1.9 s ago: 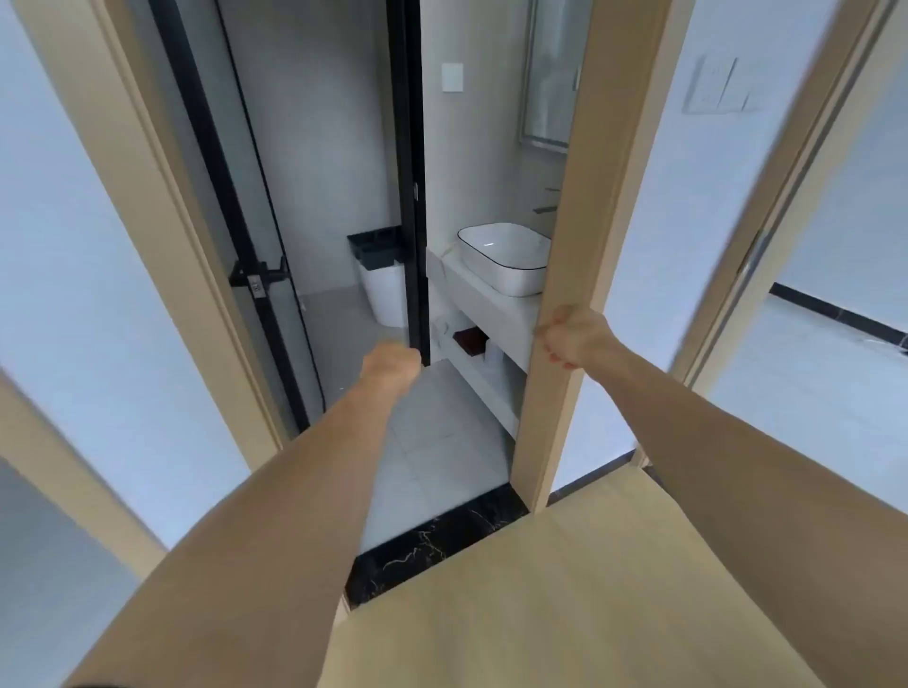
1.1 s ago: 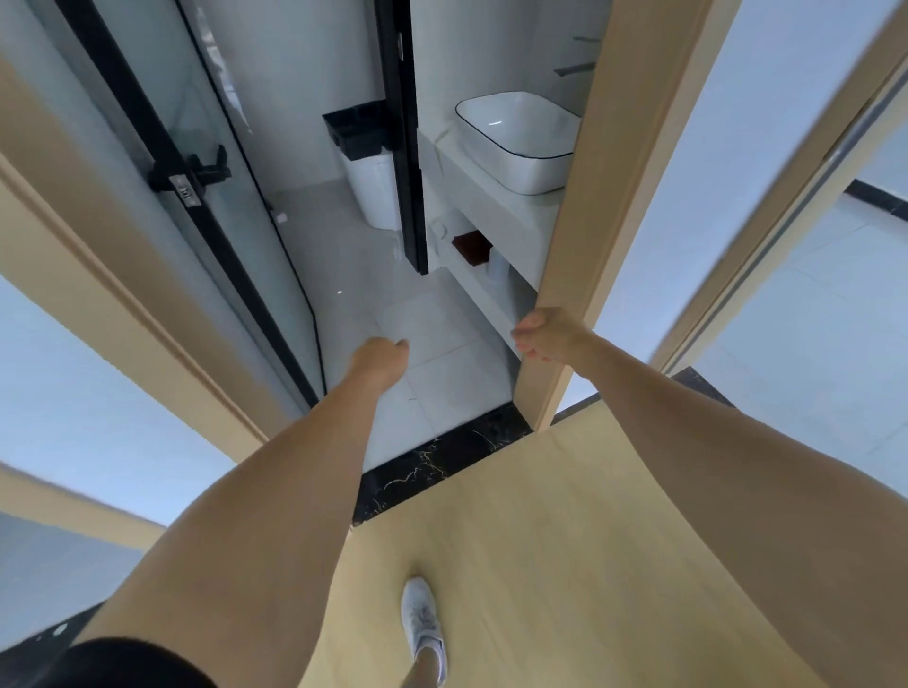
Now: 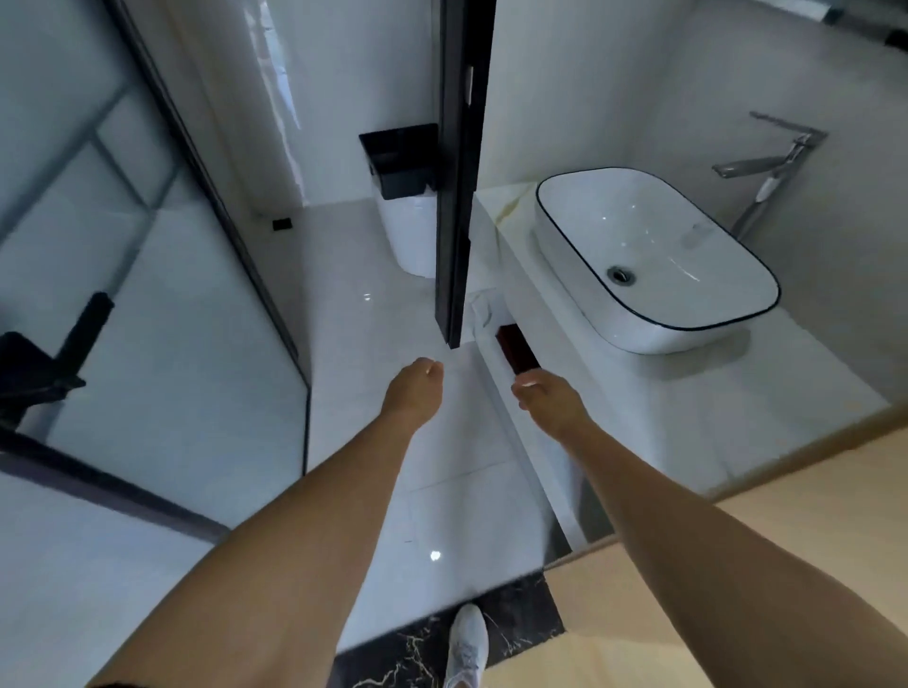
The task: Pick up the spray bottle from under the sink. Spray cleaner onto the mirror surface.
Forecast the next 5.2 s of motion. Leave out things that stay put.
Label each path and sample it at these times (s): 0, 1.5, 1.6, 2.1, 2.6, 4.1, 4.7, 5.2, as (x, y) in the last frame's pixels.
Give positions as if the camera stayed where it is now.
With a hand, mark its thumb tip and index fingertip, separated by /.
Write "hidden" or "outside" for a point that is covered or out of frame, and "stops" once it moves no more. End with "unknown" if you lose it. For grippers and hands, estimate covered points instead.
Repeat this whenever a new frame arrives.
white spray bottle with green trigger: (555, 395) (555, 395) (555, 395) (559, 383) (556, 393) (410, 291) outside outside
left hand: (435, 364)/(434, 372) (499, 382)/(505, 374) (507, 383)/(514, 375) (529, 373)/(539, 376) (519, 376)/(540, 392) (411, 307)/(403, 284) outside outside
right hand: (514, 391)/(514, 388) (541, 413)/(554, 410) (546, 407)/(566, 405) (545, 384)/(577, 379) (543, 398)/(566, 393) (414, 301)/(406, 284) outside outside

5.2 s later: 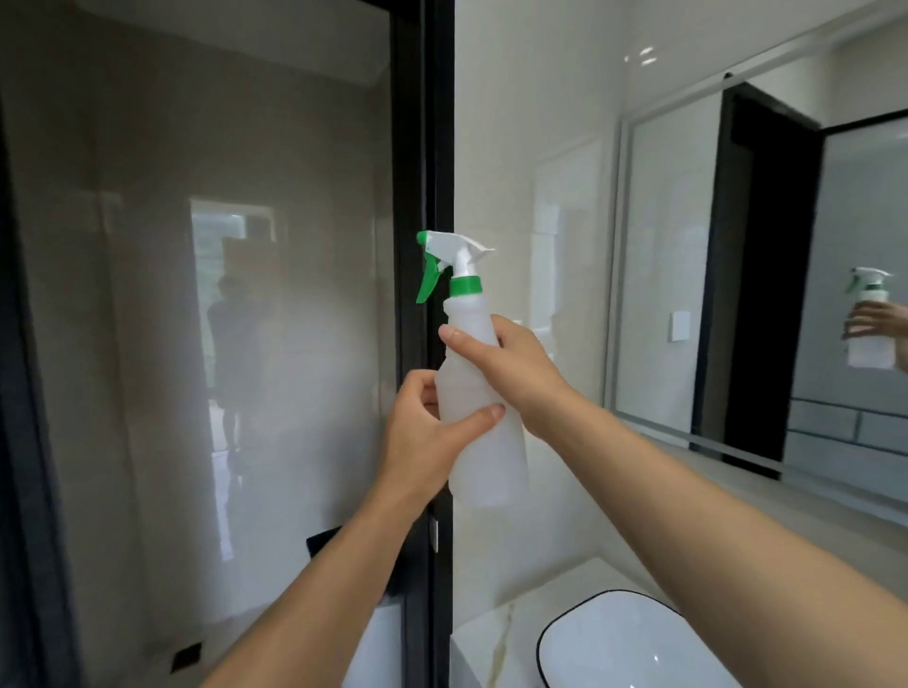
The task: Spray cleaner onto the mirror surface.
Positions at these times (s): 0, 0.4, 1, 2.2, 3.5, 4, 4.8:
white spray bottle with green trigger: (477, 390) (587, 368) (772, 366) (724, 380) (685, 340) (653, 301) (637, 273)
left hand: (502, 413)/(459, 385) (602, 377)/(572, 364) (730, 234)/(751, 243) (730, 230)/(726, 271) (725, 285)/(712, 270) (682, 249)/(670, 239) (653, 230)/(647, 215)
right hand: (441, 325)/(456, 342) (580, 312)/(583, 320) (766, 300)/(770, 303) (735, 327)/(741, 337) (694, 281)/(704, 285) (617, 323)/(662, 297) (606, 301)/(652, 269)

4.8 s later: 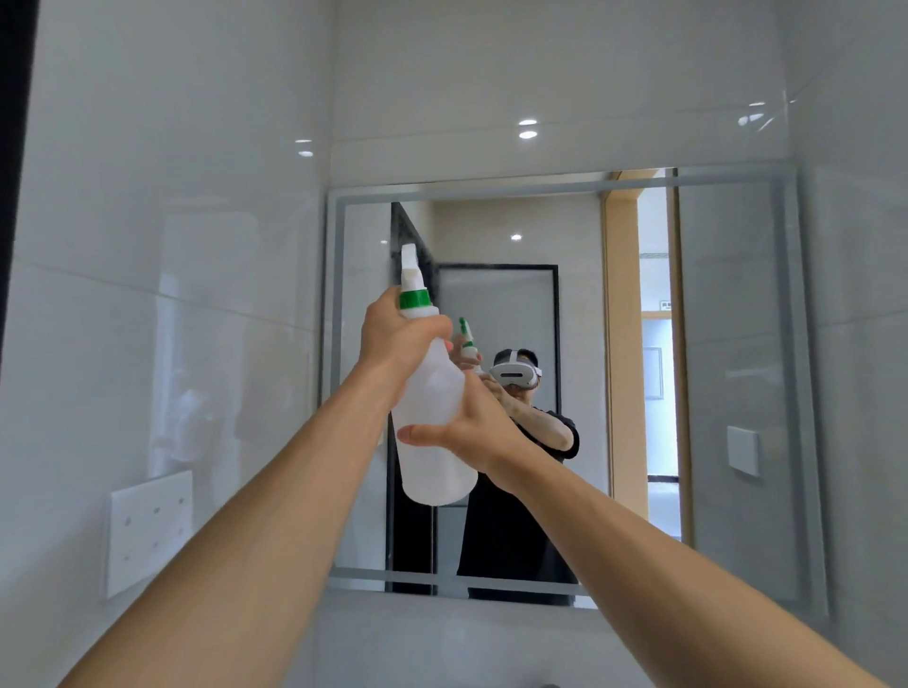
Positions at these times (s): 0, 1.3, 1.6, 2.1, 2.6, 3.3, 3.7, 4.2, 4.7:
white spray bottle with green trigger: (430, 390) (666, 393) (740, 392) (793, 400) (657, 466) (447, 531) (369, 565) (350, 657) (431, 631)
left hand: (455, 331)/(435, 310) (704, 336)/(683, 314) (776, 335)/(752, 306) (835, 338)/(801, 311) (690, 410)/(668, 381) (475, 473)/(450, 439) (388, 510)/(370, 474) (375, 593)/(356, 544) (461, 577)/(449, 523)
right hand: (390, 436)/(429, 381) (628, 430)/(669, 387) (696, 426)/(742, 381) (748, 435)/(795, 389) (625, 506)/(661, 457) (420, 586)/(455, 517) (335, 634)/(380, 555) outside/(364, 639) outside/(443, 620)

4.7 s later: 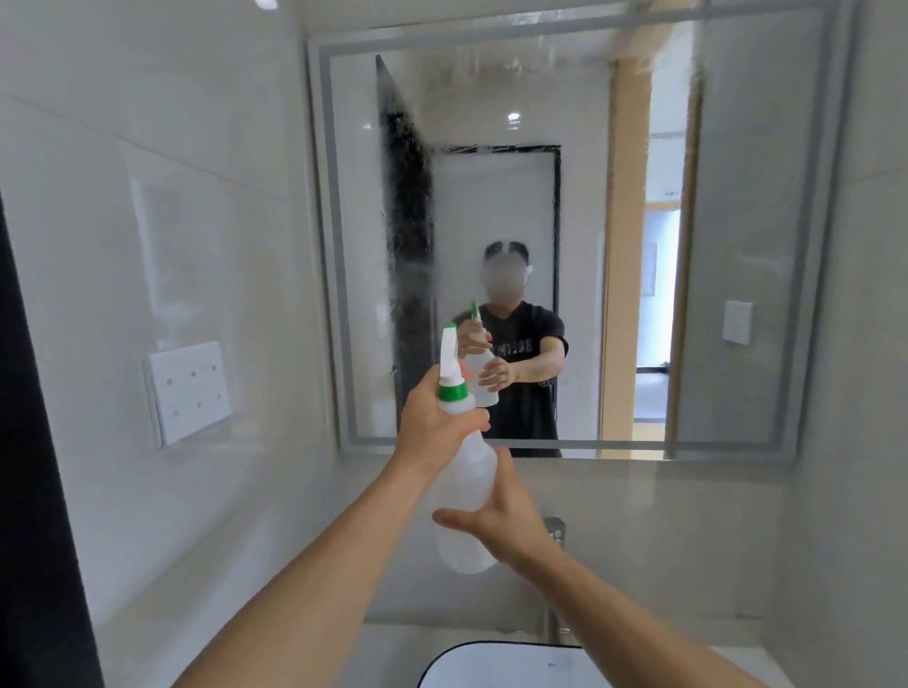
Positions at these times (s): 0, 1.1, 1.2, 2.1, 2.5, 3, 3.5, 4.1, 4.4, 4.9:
white spray bottle with green trigger: (463, 465) (677, 422) (697, 422) (817, 496) (823, 560) (740, 599) (595, 570) (469, 567) (430, 576) (398, 515)
left hand: (487, 422)/(473, 378) (714, 379)/(692, 347) (741, 379)/(719, 342) (859, 450)/(835, 408) (876, 522)/(838, 475) (775, 554)/(750, 520) (614, 528)/(596, 502) (484, 519)/(470, 495) (444, 525)/(426, 493) (415, 468)/(399, 431)
right hand: (433, 514)/(471, 459) (638, 465)/(684, 412) (657, 466)/(704, 413) (773, 539)/(821, 492) (778, 607)/(831, 558) (703, 647)/(748, 597) (567, 623)/(604, 565) (443, 623)/(482, 557) (405, 637)/(442, 563) (370, 571)/(409, 508)

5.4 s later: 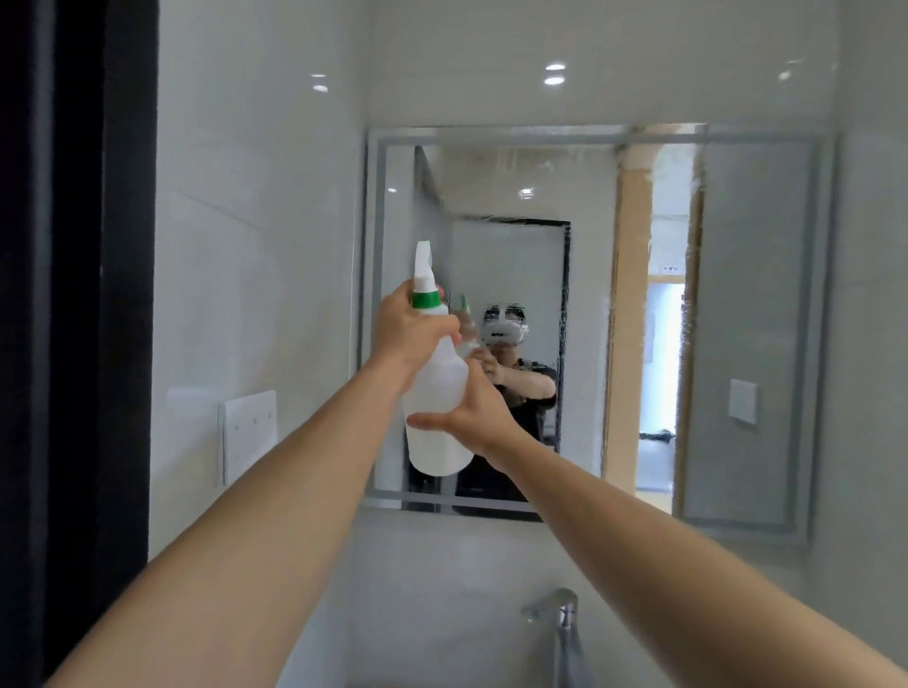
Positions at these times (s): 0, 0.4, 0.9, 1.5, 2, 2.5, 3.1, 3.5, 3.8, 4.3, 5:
white spray bottle with green trigger: (436, 374) (451, 329) (481, 301) (651, 304) (827, 313) (798, 341) (524, 386) (489, 424) (530, 450) (645, 489) (615, 532)
left hand: (456, 338)/(443, 306) (473, 287)/(457, 257) (507, 256)/(493, 223) (671, 265)/(658, 238) (826, 280)/(801, 253) (787, 303)/(763, 270) (541, 346)/(519, 315) (499, 384)/(480, 354) (535, 409)/(522, 371) (649, 445)/(626, 405) (634, 476)/(608, 425)
right hand: (407, 418)/(445, 372) (421, 371)/(460, 327) (449, 339)/(483, 303) (600, 347)/(638, 313) (735, 363)/(775, 323) (703, 388)/(741, 344) (489, 431)/(513, 386) (450, 472)/(477, 417) (486, 492)/(516, 437) (582, 526)/(621, 477) (565, 557)/(603, 503)

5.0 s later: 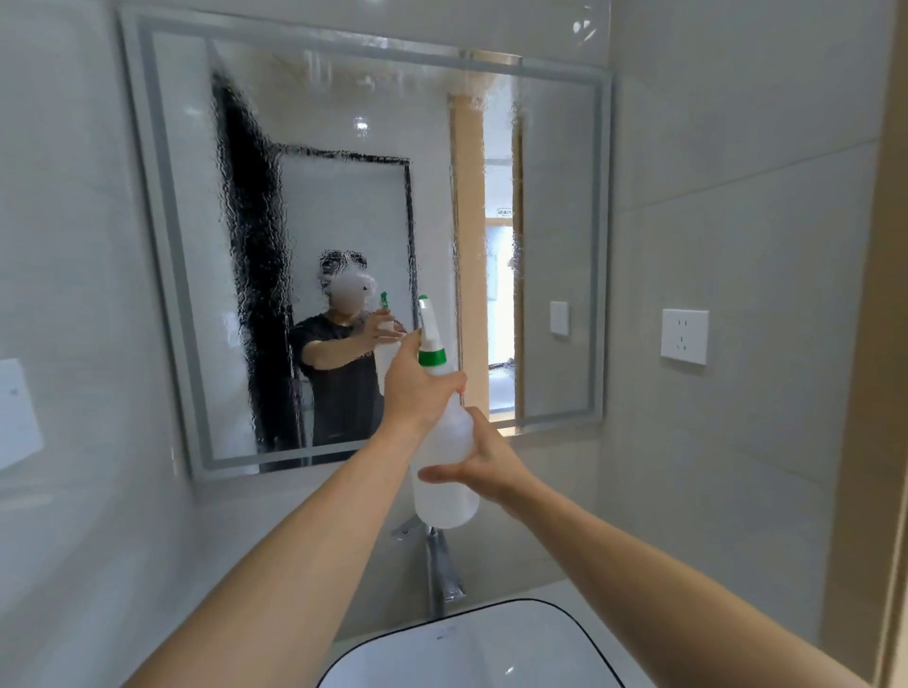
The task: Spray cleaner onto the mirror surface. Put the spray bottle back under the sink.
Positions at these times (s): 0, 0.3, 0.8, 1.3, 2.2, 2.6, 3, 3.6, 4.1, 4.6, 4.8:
white spray bottle with green trigger: (443, 428) (453, 437) (600, 467) (718, 565) (729, 650) (727, 634) (727, 634) (727, 634) hidden hidden hidden
left hand: (470, 386)/(446, 346) (439, 349)/(438, 349) (545, 425)/(588, 478) (667, 560)/(693, 597) (679, 644)/(695, 683) (645, 586)/(645, 610) (548, 470)/(551, 473) (318, 661)/(301, 658) outside outside outside
right hand: (417, 472)/(448, 418) (430, 481)/(459, 431) (570, 520)/(596, 473) (695, 661)/(714, 610) outside (733, 641)/(721, 627) (620, 492)/(612, 480) (414, 647)/(404, 655) outside outside outside

